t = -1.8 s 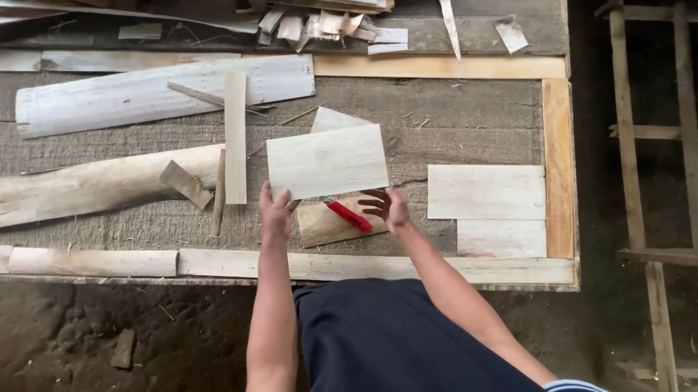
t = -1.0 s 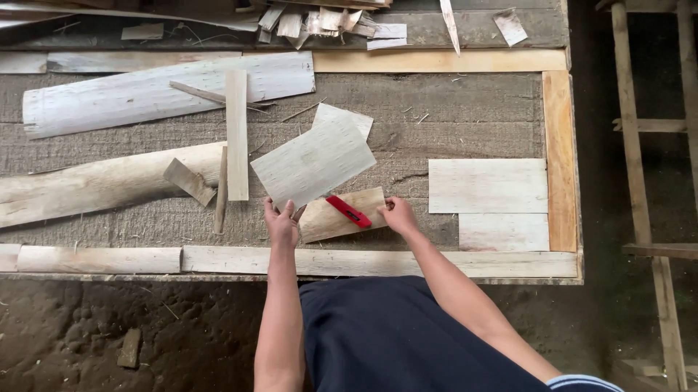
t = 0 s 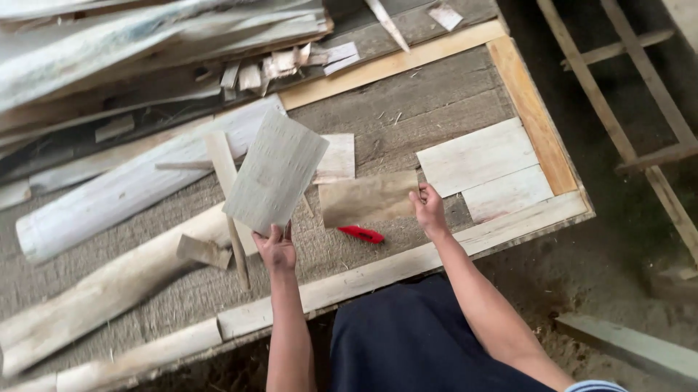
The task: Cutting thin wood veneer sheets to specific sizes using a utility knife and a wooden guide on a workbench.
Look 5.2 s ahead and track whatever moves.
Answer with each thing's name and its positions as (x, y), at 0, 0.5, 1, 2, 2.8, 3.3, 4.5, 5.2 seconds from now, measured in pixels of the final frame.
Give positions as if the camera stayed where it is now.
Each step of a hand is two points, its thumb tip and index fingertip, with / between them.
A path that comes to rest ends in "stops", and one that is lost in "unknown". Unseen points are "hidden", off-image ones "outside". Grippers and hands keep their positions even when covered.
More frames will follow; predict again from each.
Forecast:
pale rectangular veneer sheet: (276, 173) (339, 149) (394, 117) (401, 110) (424, 89) (454, 64) stops
brown veneer piece: (370, 199) (409, 189) (461, 135) (471, 110) (469, 113) (469, 113) (471, 109) (472, 106)
left hand: (273, 223)/(255, 217) (321, 194)/(307, 186) (381, 161)/(366, 155) (390, 154)/(378, 152) (408, 125)/(395, 120) (430, 90)/(409, 87) (442, 123)/(428, 115) (444, 124)/(429, 116)
right hand: (412, 192)/(412, 187) (458, 180)/(459, 175) (508, 121)/(505, 117) (515, 90)/(511, 88) (513, 66)/(504, 67) (502, 63)/(502, 54) (514, 89)/(512, 85) (515, 89)/(513, 82)

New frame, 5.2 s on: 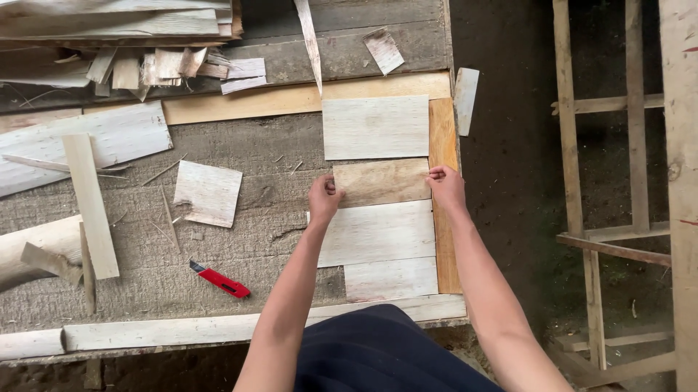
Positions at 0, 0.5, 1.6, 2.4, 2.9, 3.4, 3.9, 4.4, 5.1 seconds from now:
pale rectangular veneer sheet: (375, 127) (376, 127) (373, 129) (374, 130) (375, 130) (375, 130) (374, 129) (375, 128) (282, 146)
left hand: (345, 194)/(333, 179) (332, 160)/(320, 146) (331, 168)/(324, 154) (329, 168)/(324, 154) (328, 165)/(323, 155) (325, 164)/(325, 156) (329, 163)/(319, 152) (330, 160)/(323, 151) (256, 205)/(246, 201)
right hand: (427, 182)/(428, 173) (426, 150)/(429, 139) (425, 149)/(427, 137) (425, 150)/(427, 138) (426, 147)/(426, 137) (425, 146)/(425, 136) (426, 146)/(426, 135) (427, 141)/(432, 133) (408, 194)/(432, 183)

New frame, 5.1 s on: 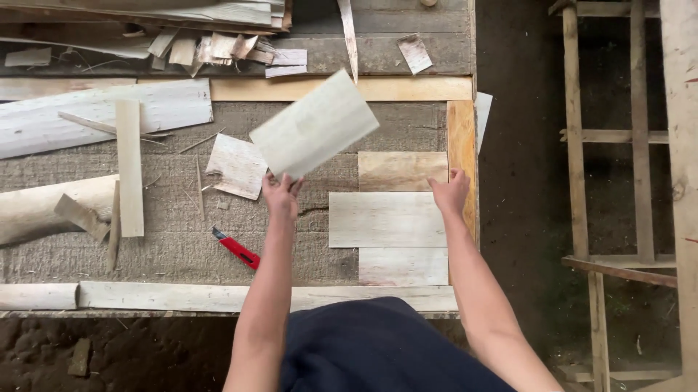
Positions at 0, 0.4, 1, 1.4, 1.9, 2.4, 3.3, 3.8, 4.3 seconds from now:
pale rectangular veneer sheet: (314, 126) (323, 110) (333, 113) stops
brown veneer piece: (402, 171) (402, 171) (400, 172) (390, 168) (229, 213) (181, 237) (181, 239) (181, 240) (189, 236)
red utility knife: (238, 249) (238, 249) (238, 249) (238, 249) (238, 249) (240, 241) (248, 209) (231, 217) (252, 209)
square whitish veneer scrap: (238, 167) (238, 167) (238, 167) (238, 167) (238, 167) (238, 167) (231, 169) (223, 164) (223, 164)
left hand: (284, 176)/(276, 172) (290, 158)/(282, 155) (347, 179)/(342, 171) (356, 167)/(346, 164) (192, 237)/(179, 235) (138, 256)/(127, 251) (144, 255)/(130, 247) (139, 256)/(129, 245) (163, 249)/(135, 236)
right hand: (427, 180)/(450, 172) (423, 186)/(447, 176) (425, 186)/(445, 172) (425, 175)/(434, 168) (293, 214)/(296, 209) (222, 256)/(233, 248) (229, 230)/(237, 228) (211, 237)/(220, 233) (223, 223)/(237, 222)

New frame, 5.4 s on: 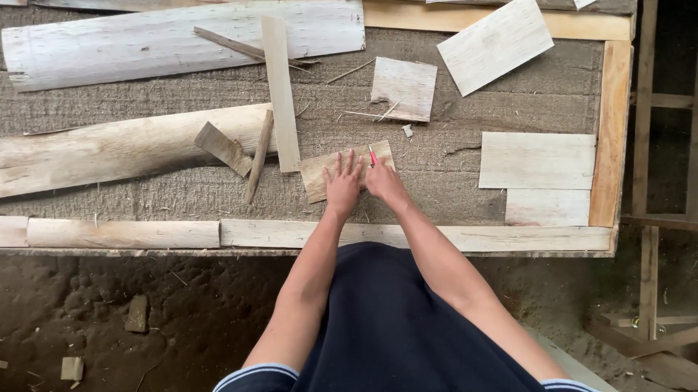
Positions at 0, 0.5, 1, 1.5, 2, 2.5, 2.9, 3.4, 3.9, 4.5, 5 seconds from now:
red utility knife: (374, 159) (379, 178) (385, 193) stops
straight wooden guide strip: (280, 95) (280, 95) (280, 95) (283, 92) (334, 115) (348, 145) (353, 151) (354, 150) (354, 150) (361, 144) (359, 144)
left hand: (362, 189)/(362, 160) (365, 187)/(363, 160) (345, 172)/(335, 149) (298, 157)/(277, 149) (319, 179)/(307, 158) (358, 196)/(339, 176) (366, 202)/(348, 173) (366, 203)/(351, 175) (371, 197)/(352, 187) (372, 190)/(352, 183) (375, 199)/(353, 170)
right hand: (362, 174)/(374, 173) (375, 189)/(384, 188) (381, 202)/(389, 203) (380, 204)/(388, 206) (381, 203)/(388, 205) (383, 203)/(390, 205) stops

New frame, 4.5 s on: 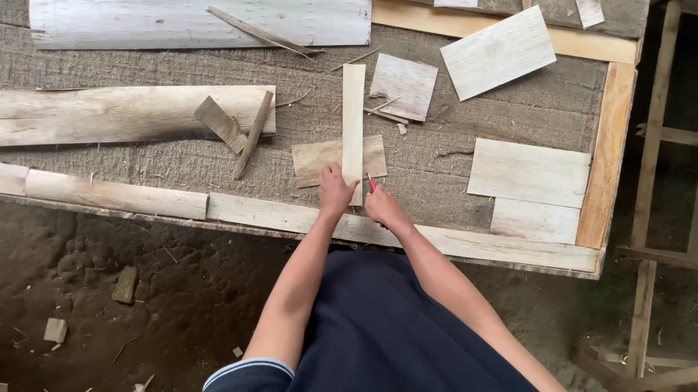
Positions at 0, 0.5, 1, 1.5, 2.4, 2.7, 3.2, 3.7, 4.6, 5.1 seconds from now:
red utility knife: (373, 185) (371, 184) (370, 184) (370, 184) (369, 184) (369, 186) (368, 158) (372, 145) (396, 156) (372, 152)
left hand: (358, 181)/(339, 172) (360, 190)/(342, 159) (360, 189)/(340, 155) (360, 193)/(352, 153) (359, 193)/(354, 153) stops
right hand: (371, 193)/(379, 193) (370, 193)/(377, 194) (367, 194)/(376, 196) (367, 194)/(376, 196) (367, 194)/(375, 195) (366, 193)/(375, 196) (362, 169)/(371, 171) (360, 157)/(368, 160) (388, 170)/(392, 168) (365, 165)/(372, 164)

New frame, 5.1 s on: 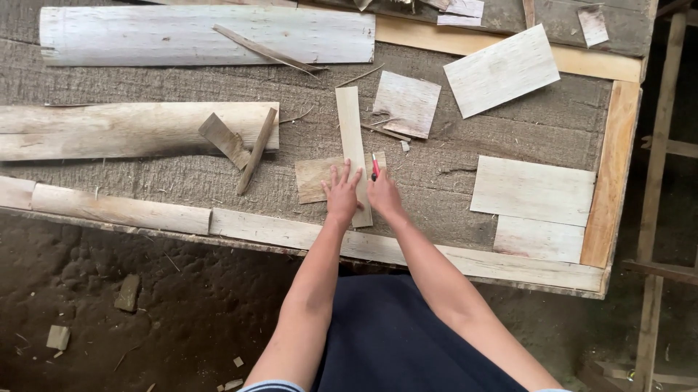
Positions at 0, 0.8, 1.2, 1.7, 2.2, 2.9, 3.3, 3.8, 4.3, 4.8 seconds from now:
red utility knife: (375, 169) (370, 193) (376, 209) (372, 172) (368, 165) (369, 199) (372, 212) (369, 170) (367, 163) (368, 189)
right hand: (368, 182)/(375, 181) (358, 203)/(375, 201) (369, 218)/(381, 219) (365, 181)/(376, 182) (360, 178)/(371, 179) (365, 214)/(376, 207) (364, 220)/(376, 222) (364, 176)/(374, 183) (358, 172)/(369, 177) (361, 196)/(374, 198)

